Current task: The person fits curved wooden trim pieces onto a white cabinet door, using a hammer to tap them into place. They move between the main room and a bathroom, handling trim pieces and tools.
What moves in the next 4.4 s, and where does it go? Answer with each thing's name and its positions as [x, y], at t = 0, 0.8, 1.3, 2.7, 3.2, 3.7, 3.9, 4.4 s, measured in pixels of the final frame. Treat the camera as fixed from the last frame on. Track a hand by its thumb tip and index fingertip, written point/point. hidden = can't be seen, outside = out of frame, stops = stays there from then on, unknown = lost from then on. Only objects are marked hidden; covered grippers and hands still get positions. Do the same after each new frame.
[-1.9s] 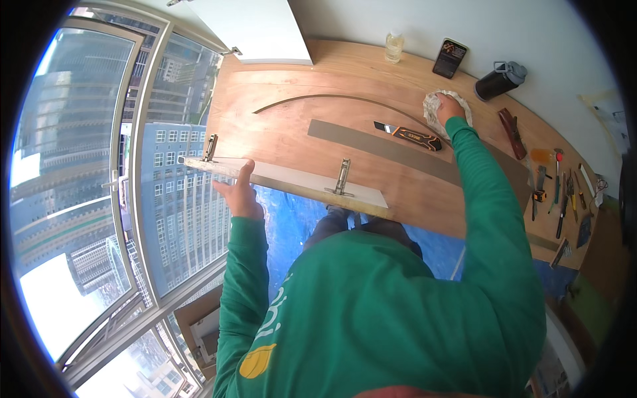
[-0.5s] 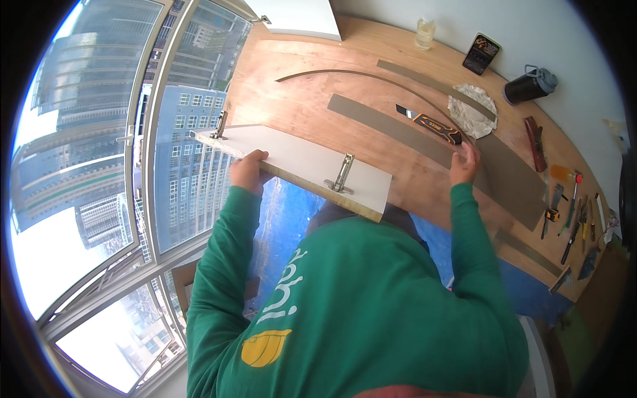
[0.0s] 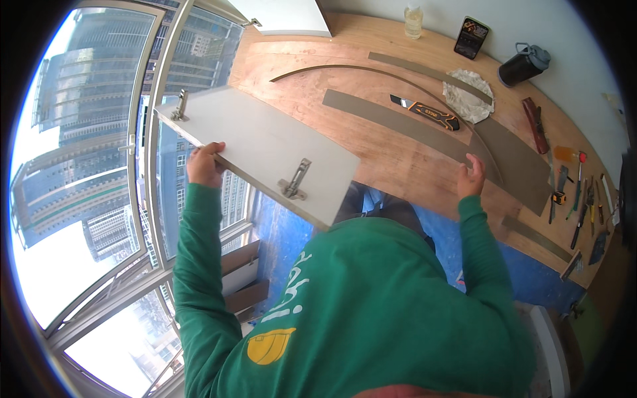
white cabinet door with hinges: [261, 149] [296, 142] [347, 161] [357, 162] [345, 163] [315, 159] [317, 157] [302, 168]
wood-grain edge trim strip: [538, 237] [538, 237] [538, 237] [537, 237] [550, 249] [458, 103] [370, 88] [313, 151]
left hand: [218, 142]/[216, 142] [232, 160]/[241, 142] [292, 150]/[307, 142] [288, 153]/[295, 140] [301, 158]/[304, 144] [303, 158]/[305, 142] [305, 155]/[310, 140] [299, 173]/[302, 126]
right hand: [463, 166]/[467, 155] [344, 266]/[345, 261] [304, 311]/[310, 298] [524, 223]/[521, 221] [523, 263]/[546, 244] [458, 226]/[470, 193] [422, 212]/[437, 182] [380, 220]/[394, 191]

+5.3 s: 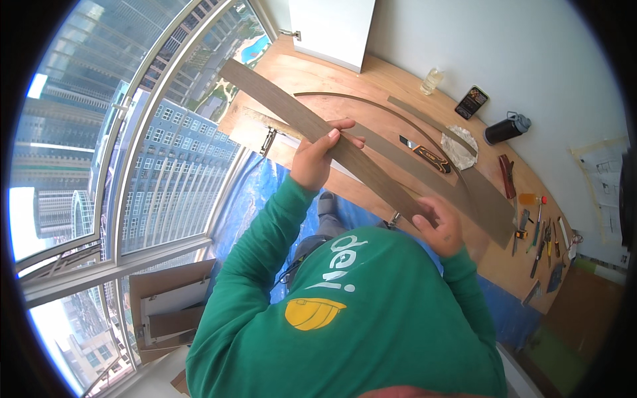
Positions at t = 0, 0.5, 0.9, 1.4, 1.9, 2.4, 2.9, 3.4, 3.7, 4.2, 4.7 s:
white cabinet door with hinges: [338, 167] [339, 161] [330, 164] [344, 165] [342, 164] [346, 156] [345, 157] [341, 157] [339, 159] [338, 162] [342, 163]
wood-grain edge trim strip: [323, 136] [245, 121] [179, 75] [232, 137] [262, 113] [290, 147] [286, 144] [273, 138] [263, 141] [260, 120] [275, 127]
left hand: [336, 132]/[351, 121] [216, 85]/[231, 82] [230, 114]/[198, 76] [220, 159]/[276, 112] [234, 132]/[270, 126] [246, 148]/[268, 151] [252, 149]/[271, 152] [238, 149]/[273, 153] [242, 149]/[263, 149] [246, 138]/[255, 136] [255, 154]/[260, 151]
right hand: [416, 219]/[422, 203] [422, 213]/[424, 200] [426, 214]/[428, 206] [434, 208]/[434, 203] [438, 205]/[437, 200] [421, 204]/[422, 192] [420, 207]/[420, 193] [418, 204]/[422, 185] [422, 206]/[431, 186] [422, 210]/[431, 193] [420, 217]/[429, 201]

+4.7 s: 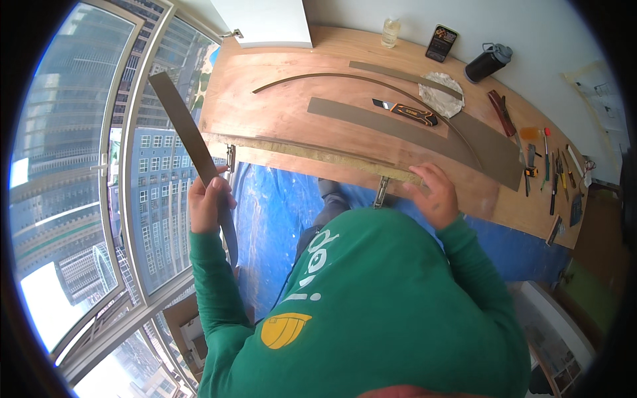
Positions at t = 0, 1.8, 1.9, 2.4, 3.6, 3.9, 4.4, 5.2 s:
white cabinet door with hinges: [309, 154] [338, 169] [343, 169] [343, 170] [347, 168] [349, 165] stops
wood-grain edge trim strip: [203, 162] [282, 152] [293, 150] [319, 151] [331, 150] [322, 146] [332, 144] [334, 146]
left hand: [216, 177]/[224, 170] [252, 172]/[253, 131] [260, 170]/[262, 129] [286, 164]/[297, 126] [294, 163]/[306, 126] [285, 158]/[295, 120] [293, 155]/[304, 118] [299, 157]/[310, 122]

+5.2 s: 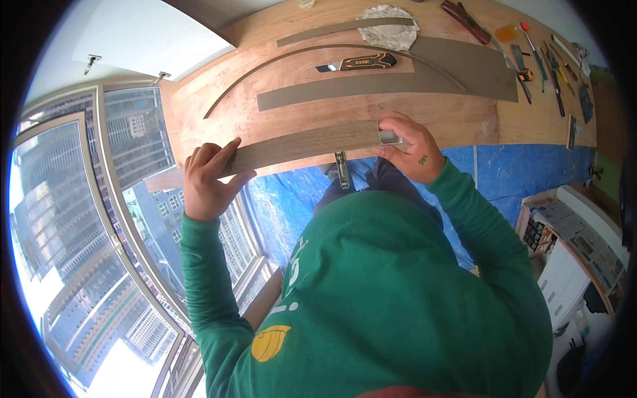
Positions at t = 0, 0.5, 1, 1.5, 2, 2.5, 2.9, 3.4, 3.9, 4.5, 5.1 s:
white cabinet door with hinges: [297, 160] [298, 161] [299, 160] [298, 159] [296, 163] [297, 158] [296, 155] [292, 152] [305, 146] [257, 159] [256, 160]
left hand: [247, 176]/[239, 140] [246, 176]/[240, 141] [248, 176]/[240, 141] [247, 177]/[240, 142] [247, 177]/[240, 142] [246, 175]/[237, 140] [244, 174]/[235, 139] [244, 168]/[233, 138] [299, 152]/[288, 118] [362, 141]/[361, 109] [359, 143]/[358, 112]
right hand: [377, 151]/[379, 129] [376, 154]/[380, 130] [380, 153]/[381, 134] [384, 155]/[377, 131] [378, 134]/[375, 135] [375, 125]/[372, 128] [373, 120]/[371, 123] [372, 114]/[371, 118] [372, 111]/[372, 116] [381, 130]/[372, 121] [379, 141]/[374, 126]

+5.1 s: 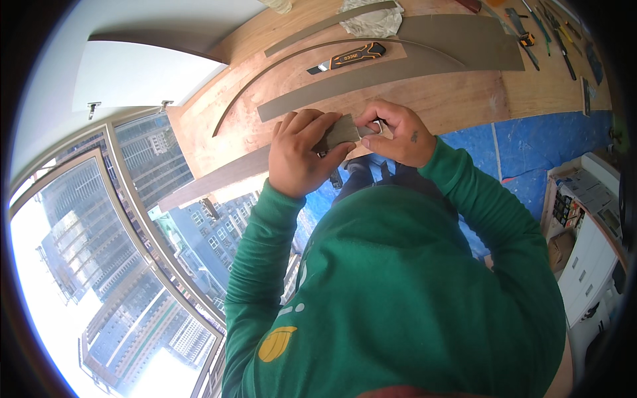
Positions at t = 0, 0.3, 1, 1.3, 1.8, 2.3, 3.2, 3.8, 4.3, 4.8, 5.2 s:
white cabinet door with hinges: [249, 182] [248, 183] [255, 184] [257, 185] [257, 185] [258, 185] [260, 185] [248, 186] [289, 167] [279, 169] [282, 169]
wood-grain edge trim strip: [261, 162] [261, 162] [260, 166] [259, 166] [259, 166] [259, 167] [258, 168] [249, 171] stops
left hand: [347, 149]/[339, 118] [347, 151]/[340, 119] [351, 154]/[343, 120] [353, 153]/[343, 120] [351, 152]/[345, 120] [353, 153]/[346, 121] [352, 156]/[344, 124] [329, 164]/[320, 120] [272, 177]/[263, 145] [252, 183]/[243, 156] [246, 189]/[238, 160]
right hand: [367, 143]/[360, 128] [363, 139]/[361, 129] [368, 135]/[368, 130] [370, 135]/[369, 130] [373, 140]/[370, 130] [370, 141]/[372, 131] [375, 139]/[373, 131] [371, 136]/[372, 129] [362, 148]/[375, 126] [366, 148]/[381, 123] [366, 145]/[381, 122]

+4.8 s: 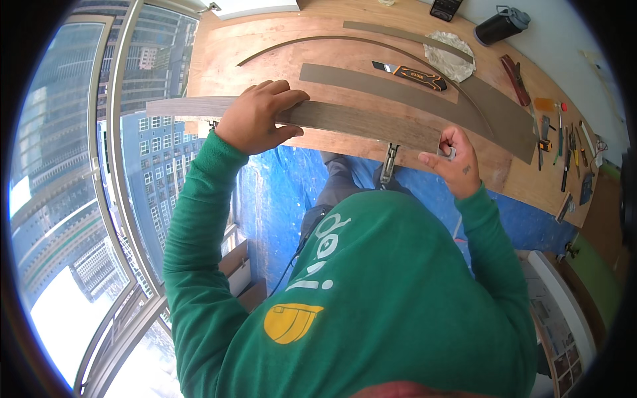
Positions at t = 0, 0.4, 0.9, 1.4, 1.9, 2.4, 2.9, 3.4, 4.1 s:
white cabinet door with hinges: [323, 131] [326, 133] [334, 127] [350, 129] [348, 129] [349, 125] [357, 126] [353, 125] [335, 125]
wood-grain edge trim strip: [304, 113] [307, 115] [324, 110] [351, 113] [342, 113] [337, 106] [351, 99] [343, 99] [314, 109]
left hand: [295, 129]/[306, 97] [293, 131]/[304, 97] [312, 120]/[332, 89] [335, 128]/[341, 98] [330, 126]/[337, 97] [335, 121]/[337, 92] [339, 113]/[342, 84] [337, 113]/[340, 83] [323, 133]/[330, 80]
right hand: [420, 158]/[442, 145] [421, 155]/[442, 144] [422, 152]/[443, 140] [423, 150]/[444, 139] [421, 150]/[443, 140] [424, 145]/[445, 136] [428, 142]/[450, 132] [428, 141]/[451, 132] [425, 153]/[447, 141]

